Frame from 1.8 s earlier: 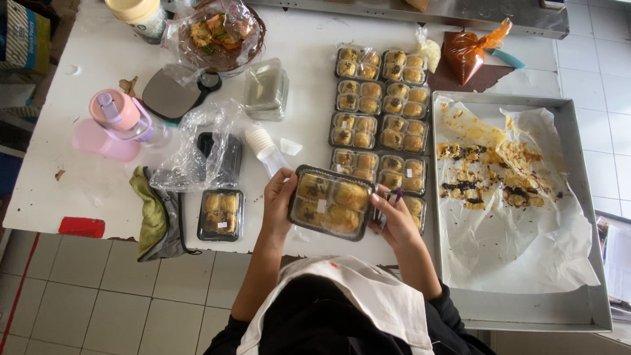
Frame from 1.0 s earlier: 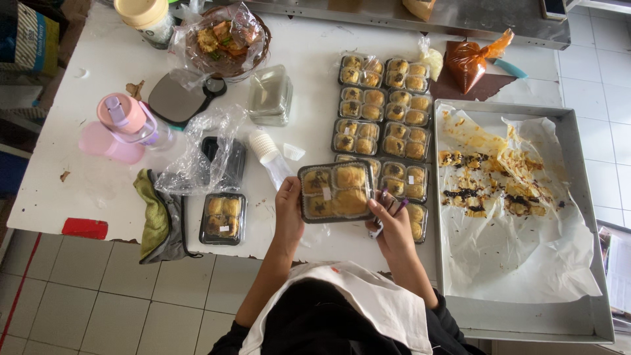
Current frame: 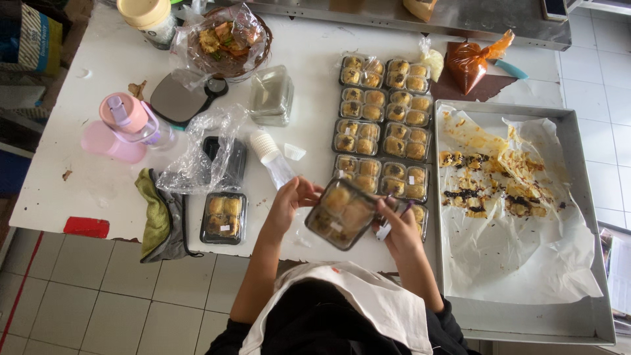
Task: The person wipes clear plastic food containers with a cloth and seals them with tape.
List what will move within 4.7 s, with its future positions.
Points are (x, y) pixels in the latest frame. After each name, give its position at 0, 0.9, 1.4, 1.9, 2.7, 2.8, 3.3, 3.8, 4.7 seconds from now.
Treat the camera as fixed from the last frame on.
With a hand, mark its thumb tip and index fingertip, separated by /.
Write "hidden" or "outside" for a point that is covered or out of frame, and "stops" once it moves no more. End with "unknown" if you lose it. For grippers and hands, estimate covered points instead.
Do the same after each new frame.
clear-lidded black pastry box: (341, 214) (331, 243) (331, 244) (334, 245) stops
small purple and metal stapler: (391, 214) (368, 222) stops
left hand: (296, 180)/(311, 193) (320, 210)/(320, 214) (326, 219)/(328, 219) (335, 223)/(334, 218) (338, 222)/(328, 220) (334, 224)/(331, 220) (321, 221)/(322, 220) (319, 222)/(321, 221) (331, 226)/(328, 219)
right hand: (380, 204)/(373, 204) (353, 220)/(348, 220) (352, 223)/(345, 222) (352, 225)/(348, 220) stops

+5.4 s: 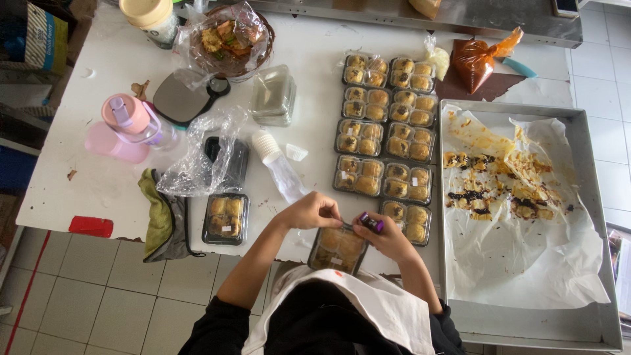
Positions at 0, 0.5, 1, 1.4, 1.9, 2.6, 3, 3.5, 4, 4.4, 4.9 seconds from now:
small purple and metal stapler: (371, 223) (374, 223) (374, 223) (374, 223) (374, 223) (373, 221) (383, 217) (371, 235) (372, 243) (366, 240) (376, 241)
left hand: (340, 227)/(339, 223) (347, 224)/(345, 221) (348, 224)/(345, 221) (350, 224)/(346, 220) (351, 224)/(347, 220) (347, 223)/(345, 219) (351, 223)/(348, 221) (363, 227)/(363, 221) (363, 235)/(363, 229) (365, 237)/(366, 228) (370, 237)/(370, 230)
right hand: (354, 228)/(353, 227) (358, 227)/(355, 226) (357, 226)/(355, 226) (358, 227)/(358, 225) (358, 227)/(359, 224) (355, 225)/(358, 222) (372, 228)/(379, 209) (367, 252)/(372, 231) (364, 265)/(377, 246) (367, 260)/(380, 246) (373, 255)/(385, 243)

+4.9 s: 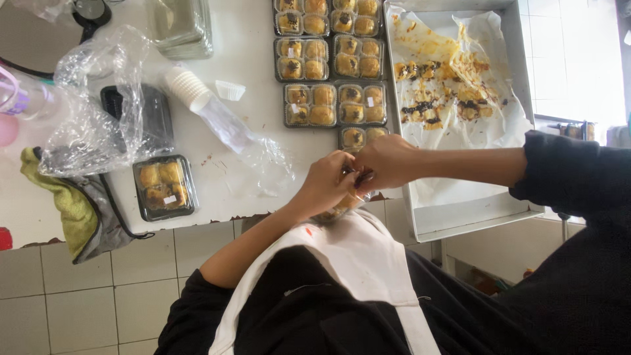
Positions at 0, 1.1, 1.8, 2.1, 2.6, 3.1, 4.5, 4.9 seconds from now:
clear-lidded black pastry box: (338, 205) (309, 167) (304, 171) stops
clear-lidded black pastry box: (363, 140) (363, 140) (355, 148) (358, 153) (340, 130) (307, 118) (261, 119) (262, 131)
small purple and metal stapler: (361, 178) (412, 189) (402, 159) (405, 165) (407, 148) (377, 140) (352, 191) (339, 190)
left hand: (355, 175)/(353, 168) (342, 155)/(325, 154) (343, 128)/(336, 134) (347, 130)/(341, 134) (311, 112)/(327, 114) (264, 117)/(284, 116) (212, 114)/(230, 107) (208, 116)/(230, 121)
right hand: (360, 194)/(369, 179) (415, 187)/(406, 182) (394, 150)/(391, 156) (397, 159)/(393, 163) (390, 143)/(390, 146) (362, 128)/(357, 130) (339, 203)/(339, 186) (347, 195)/(335, 186)

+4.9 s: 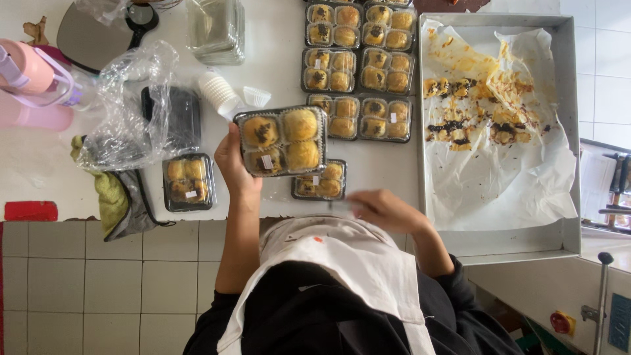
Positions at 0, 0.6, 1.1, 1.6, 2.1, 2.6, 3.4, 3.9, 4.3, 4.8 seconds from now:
clear-lidded black pastry box: (281, 141) (294, 151) (299, 155) (300, 157) (301, 156) (252, 147) (207, 172) (249, 164) (259, 151) (258, 120)
small purple and metal stapler: (345, 206) (355, 175) (354, 177) (352, 177) (346, 179) (320, 200) (285, 185) (315, 138) (319, 124) (315, 125)
left hand: (229, 128)/(248, 133) (244, 132)/(254, 156) (249, 134)/(258, 157) (254, 130)/(270, 135) (257, 129)/(272, 137) (202, 131)/(216, 139) (157, 157)/(167, 182) (207, 137)/(219, 144) (216, 126)/(230, 135) (213, 123)/(232, 120)
right hand: (352, 211)/(343, 201) (356, 181)/(354, 168) (355, 181)/(354, 169) (353, 181)/(342, 174) (348, 184)/(347, 171) (324, 208)/(322, 190) (277, 189)/(271, 182) (296, 150)/(295, 147) (303, 133)/(300, 135) (301, 130)/(305, 139)

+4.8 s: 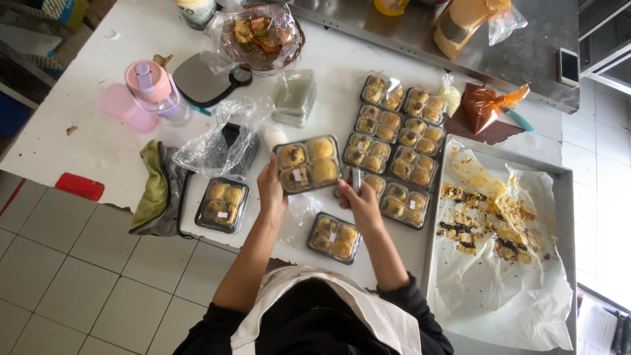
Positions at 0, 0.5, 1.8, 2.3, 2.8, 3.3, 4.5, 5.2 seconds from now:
clear-lidded black pastry box: (308, 165) (319, 163) (311, 167) (318, 173) (318, 177) (320, 177) (323, 172) (315, 163)
small purple and metal stapler: (354, 180) (368, 178) (376, 159) (366, 145) (365, 153) (373, 154) (373, 165) (370, 173)
left hand: (271, 158)/(286, 160) (280, 164)/(292, 171) (274, 161)/(286, 160) (278, 162)/(291, 164) (282, 159)/(298, 160) (284, 159)/(299, 159) (286, 159)/(301, 159) (275, 166)/(291, 161)
right hand: (341, 182)/(342, 190) (358, 174)/(352, 182) (363, 161)/(353, 166) (348, 143)/(348, 143) (354, 153)/(355, 146) (357, 154)/(355, 157) (357, 169)/(359, 159) (355, 173)/(355, 168)

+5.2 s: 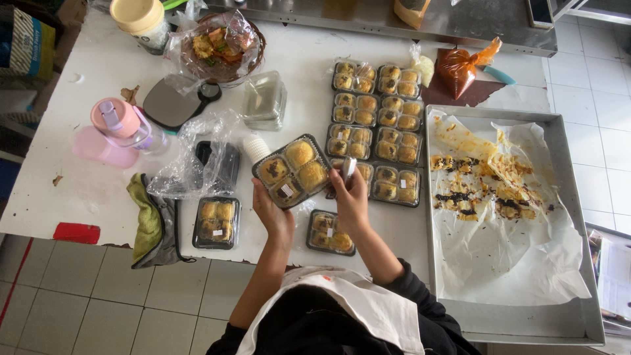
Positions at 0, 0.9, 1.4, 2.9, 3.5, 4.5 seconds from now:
clear-lidded black pastry box: (293, 172) (297, 170) (301, 168) (307, 192) (313, 193) (329, 202)
small purple and metal stapler: (348, 171) (353, 172) (358, 170) (356, 168) (357, 195) (368, 193)
left hand: (254, 183)/(270, 174) (258, 181)/(274, 172) (263, 183)/(278, 170) (250, 161)/(288, 162) (275, 166)/(283, 176) (295, 189)/(301, 192)
right hand: (333, 173)/(333, 168) (334, 176)/(340, 171) (341, 172)/(343, 167) (342, 177)/(338, 173) (343, 201)/(346, 205) (357, 200)/(358, 205)

